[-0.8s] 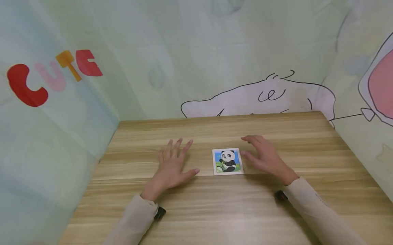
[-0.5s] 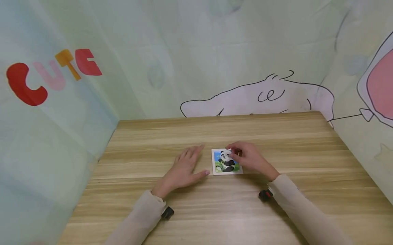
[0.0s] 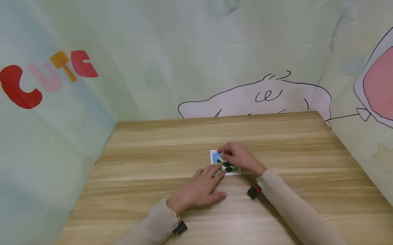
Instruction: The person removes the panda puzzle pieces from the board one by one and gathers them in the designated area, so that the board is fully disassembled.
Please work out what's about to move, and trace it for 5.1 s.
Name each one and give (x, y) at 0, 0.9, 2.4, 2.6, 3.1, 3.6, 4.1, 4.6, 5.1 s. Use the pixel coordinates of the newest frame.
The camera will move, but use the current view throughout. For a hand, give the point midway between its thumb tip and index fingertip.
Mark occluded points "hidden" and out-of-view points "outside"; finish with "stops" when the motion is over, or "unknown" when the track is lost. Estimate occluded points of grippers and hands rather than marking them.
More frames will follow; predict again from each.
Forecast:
blue sky corner puzzle piece: (216, 156) (216, 156) (217, 155) (218, 152) (246, 144) stops
right hand: (212, 154) (211, 155) (211, 153) (212, 148) (238, 140) (220, 150) stops

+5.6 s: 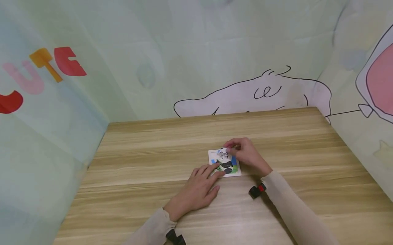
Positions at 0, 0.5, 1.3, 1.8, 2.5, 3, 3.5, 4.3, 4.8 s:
panda forehead puzzle piece: (224, 152) (247, 137) (257, 142) stops
right hand: (218, 148) (241, 134) (251, 139) (246, 138) (224, 156) stops

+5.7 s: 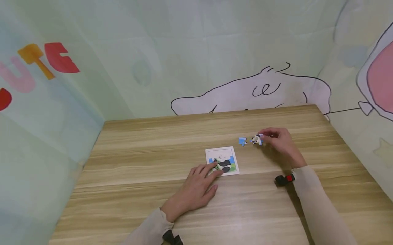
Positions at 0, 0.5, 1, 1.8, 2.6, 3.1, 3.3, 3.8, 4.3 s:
blue corner puzzle piece with panda ear: (259, 139) (269, 140) stops
blue and green bamboo puzzle piece: (212, 161) (212, 161) (212, 161) (212, 161) (213, 162) (213, 162) (214, 158) (242, 149) (245, 151)
right hand: (251, 136) (261, 136) (263, 137) (216, 152) (210, 159) (209, 159) (211, 155) (236, 147) (238, 149)

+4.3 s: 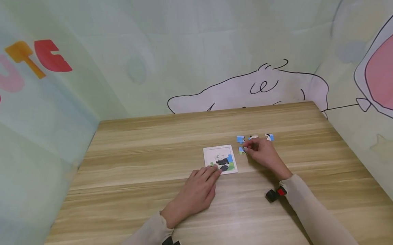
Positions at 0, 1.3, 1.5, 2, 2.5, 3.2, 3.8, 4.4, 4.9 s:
black and white panda chest puzzle piece: (220, 160) (221, 159) (221, 159) (224, 157) (257, 147) stops
right hand: (237, 148) (216, 155) (216, 155) (218, 151) (248, 143) (249, 144) (225, 157) stops

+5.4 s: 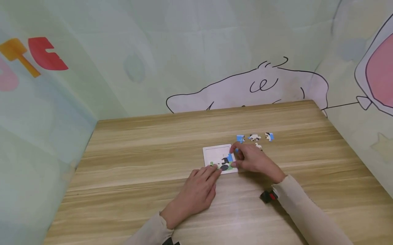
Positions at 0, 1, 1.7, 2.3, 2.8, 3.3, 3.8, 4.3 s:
blue and black panda shoulder puzzle piece: (228, 159) (228, 158) (273, 146) stops
right hand: (223, 158) (223, 156) (266, 144) (261, 143) (209, 160) (206, 161) (206, 161) (213, 157)

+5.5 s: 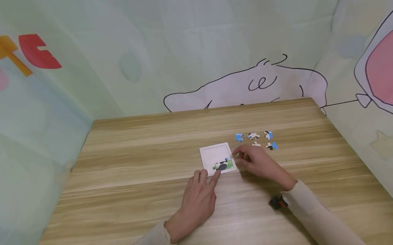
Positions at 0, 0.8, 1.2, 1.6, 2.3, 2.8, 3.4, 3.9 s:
black panda leg puzzle piece: (220, 167) (220, 166) (220, 166) (231, 160) (261, 162) (259, 164) hidden hidden
right hand: (228, 157) (217, 163) (216, 163) (227, 156) (254, 158) (241, 156) (222, 164) (222, 163)

